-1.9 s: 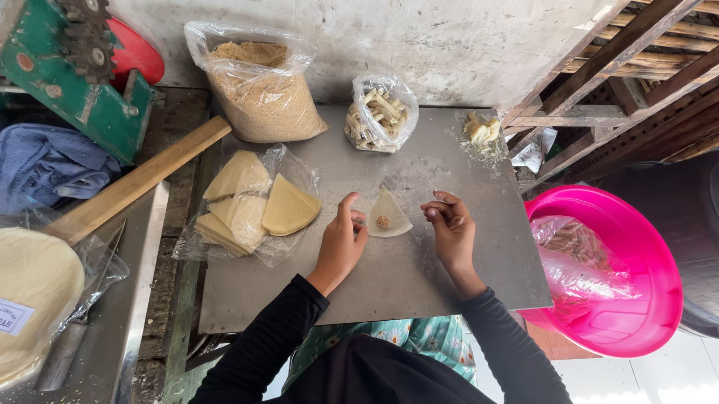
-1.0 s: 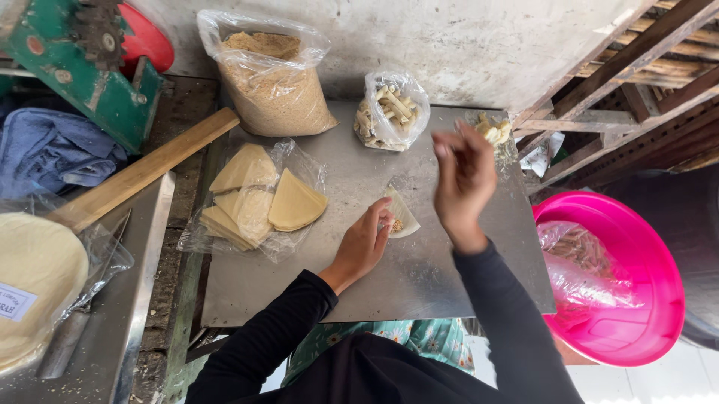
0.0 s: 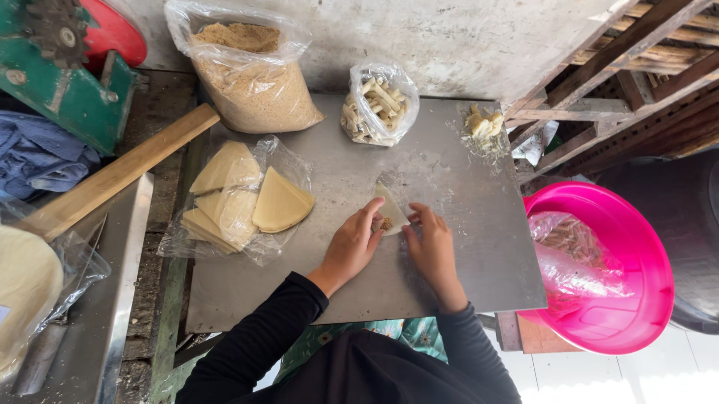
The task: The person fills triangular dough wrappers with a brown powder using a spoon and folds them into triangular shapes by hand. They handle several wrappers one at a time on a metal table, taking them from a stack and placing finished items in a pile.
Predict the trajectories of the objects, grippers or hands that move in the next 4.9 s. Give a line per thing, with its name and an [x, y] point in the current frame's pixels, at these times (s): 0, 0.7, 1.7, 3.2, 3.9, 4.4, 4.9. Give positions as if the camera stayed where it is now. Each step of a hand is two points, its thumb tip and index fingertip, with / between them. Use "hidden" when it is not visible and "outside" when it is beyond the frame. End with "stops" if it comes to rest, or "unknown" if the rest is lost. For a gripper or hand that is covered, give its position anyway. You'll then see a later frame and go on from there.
thin triangular dough wrapper: [388, 213] [383, 208] [379, 200] [381, 197] [382, 197] [379, 187] [400, 153]
left hand: [381, 234]/[381, 199] [376, 238]/[382, 200] [375, 214]/[372, 188] [373, 206]/[380, 185] [377, 204]/[375, 183] [366, 167]/[354, 138] [403, 154]/[399, 134]
right hand: [409, 226]/[414, 206] [386, 222]/[389, 199] [381, 213]/[384, 177] [388, 205]/[388, 182] [386, 200]/[390, 177] [381, 161]/[392, 143] [437, 156]/[442, 148]

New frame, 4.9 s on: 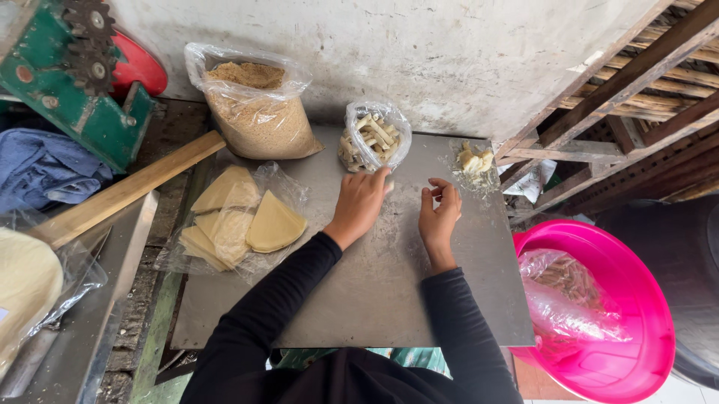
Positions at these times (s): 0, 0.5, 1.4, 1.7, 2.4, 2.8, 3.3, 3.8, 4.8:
small stack of triangular wrappers: hidden hidden [330, 212] [377, 231] [372, 243] stops
left hand: [390, 187]/[388, 169] [345, 167]/[339, 146] [320, 209]/[315, 189] [367, 220]/[363, 201] [358, 226]/[352, 207] [359, 228]/[353, 206] [359, 228]/[352, 206] [359, 228]/[352, 205] [360, 235]/[348, 209]
right hand: [425, 191]/[430, 183] [423, 195]/[430, 187] [425, 193]/[431, 186] [429, 193]/[434, 187] [398, 232]/[374, 216] [388, 228]/[366, 213] [391, 229]/[368, 211] [401, 221]/[380, 203] [272, 60]/[272, 46]

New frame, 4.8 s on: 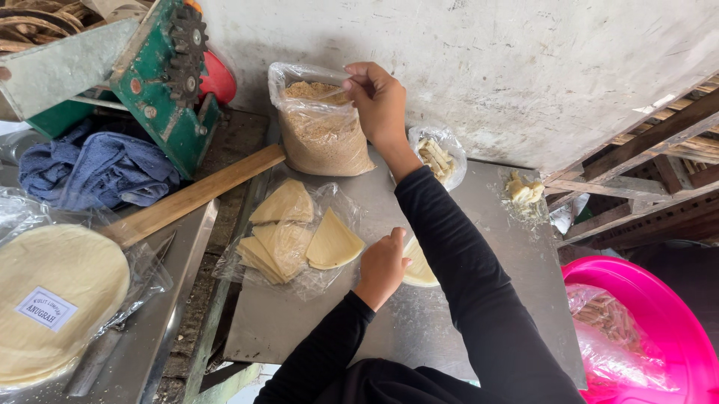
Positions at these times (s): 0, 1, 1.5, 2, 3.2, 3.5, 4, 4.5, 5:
clear plastic spoon: hidden [338, 93] [346, 89] [347, 92] [407, 129] [443, 229] [432, 264] [438, 278] [441, 254]
right hand: [347, 85]/[348, 72] [356, 65]/[350, 46] [394, 69]/[388, 58] [374, 74]/[367, 63] [455, 117]/[448, 106] [486, 216]/[479, 205] [463, 255]/[458, 243] [471, 282]/[464, 272] [482, 248]/[476, 238]

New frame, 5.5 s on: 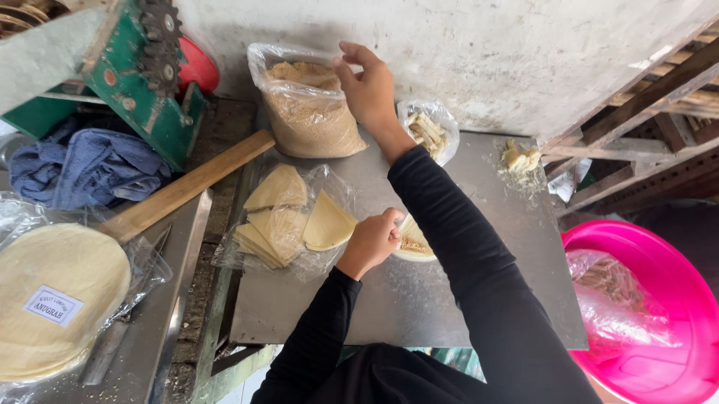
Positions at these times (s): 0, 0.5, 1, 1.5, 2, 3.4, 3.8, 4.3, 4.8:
thin triangular dough wrapper: [413, 240] [413, 240] [418, 233] [418, 228] [417, 226] [419, 229] [418, 228] [414, 226] [412, 225]
left hand: [396, 231]/[400, 216] [406, 235]/[408, 215] [400, 233]/[403, 212] [407, 238]/[411, 216] [407, 237]/[410, 216] [403, 248]/[415, 222] [401, 248]/[415, 224] [405, 232]/[410, 220] [410, 232]/[407, 216]
right hand: [343, 56]/[348, 36] [442, 236]/[443, 217] [438, 250]/[441, 231] [423, 242]/[424, 226] [417, 241]/[419, 225] [419, 244]/[426, 213] [426, 243]/[424, 214] [413, 251]/[423, 216] [411, 235]/[417, 214]

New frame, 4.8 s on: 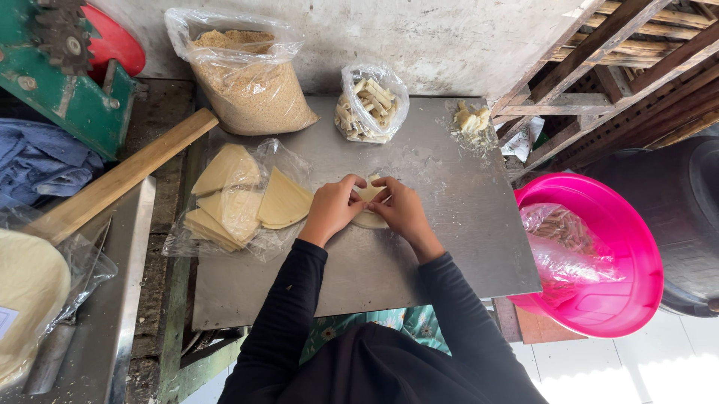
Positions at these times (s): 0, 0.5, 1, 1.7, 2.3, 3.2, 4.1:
thin triangular dough wrapper: [370, 195] [371, 196] [372, 191] [371, 191] [371, 190] [373, 181] hidden
left hand: [367, 202]/[362, 185] [367, 208]/[366, 191] [368, 199]/[362, 182] [364, 196]/[361, 177] [366, 192]/[365, 175] [364, 162]/[355, 146] [363, 167]/[362, 159]
right hand: [369, 205]/[374, 184] [374, 211]/[378, 187] [377, 200]/[381, 176] [377, 198]/[378, 178] [378, 196]/[376, 179] [381, 153]/[389, 143] [400, 84]/[413, 67]

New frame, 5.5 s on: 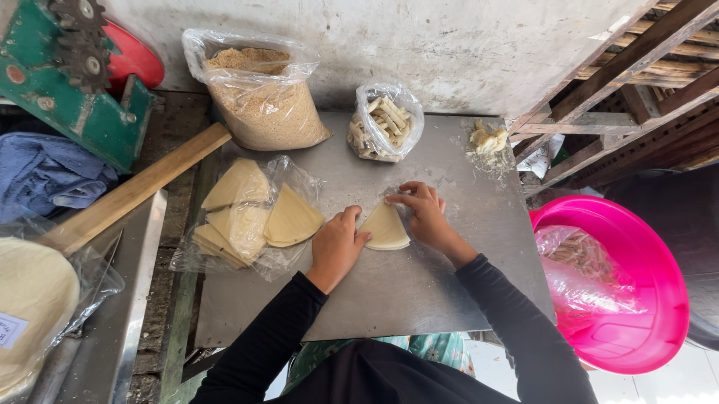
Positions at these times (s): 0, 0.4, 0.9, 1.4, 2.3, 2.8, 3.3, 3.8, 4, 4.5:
clear plastic spoon: hidden hidden hidden hidden hidden [269, 53] [275, 50] [294, 61] [352, 114] [394, 229]
left hand: [370, 235]/[358, 210] [371, 236]/[359, 212] [370, 235]/[358, 211] [363, 230]/[357, 212] [363, 230]/[354, 206] [356, 225]/[359, 208] [361, 224]/[356, 200] stops
right hand: [418, 214]/[387, 202] [424, 212]/[393, 193] [409, 222]/[391, 193] [319, 65]/[316, 47] [281, 48]/[262, 26] [277, 33]/[261, 5] [288, 48]/[288, 29] [331, 61]/[335, 40] [385, 114]/[387, 97] [418, 226]/[421, 209]

